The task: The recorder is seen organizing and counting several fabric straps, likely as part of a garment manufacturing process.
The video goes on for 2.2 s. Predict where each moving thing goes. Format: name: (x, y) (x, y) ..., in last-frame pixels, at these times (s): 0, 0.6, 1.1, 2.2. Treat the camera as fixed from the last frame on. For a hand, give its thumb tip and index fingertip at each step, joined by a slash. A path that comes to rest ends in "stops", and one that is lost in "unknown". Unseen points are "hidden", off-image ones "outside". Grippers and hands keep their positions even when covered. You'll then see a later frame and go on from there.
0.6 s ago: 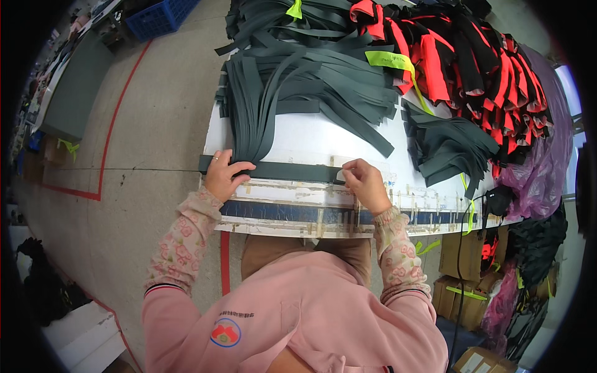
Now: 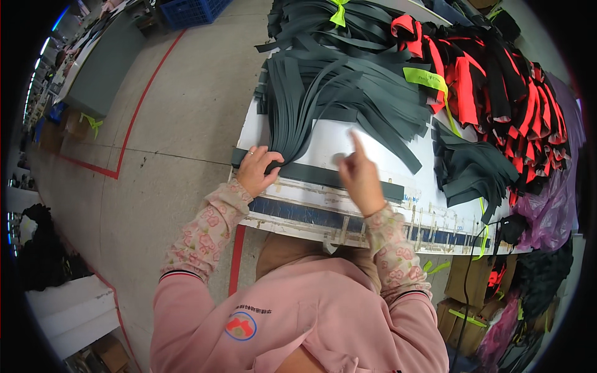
dark green fabric strap: (311, 104) (322, 109) (318, 112) (318, 103)
dark green fabric strap: (315, 174) (329, 178) (311, 174) (340, 168)
right hand: (339, 162)/(350, 136) (287, 175)/(292, 170) (370, 181)/(371, 180) (406, 197)/(405, 196)

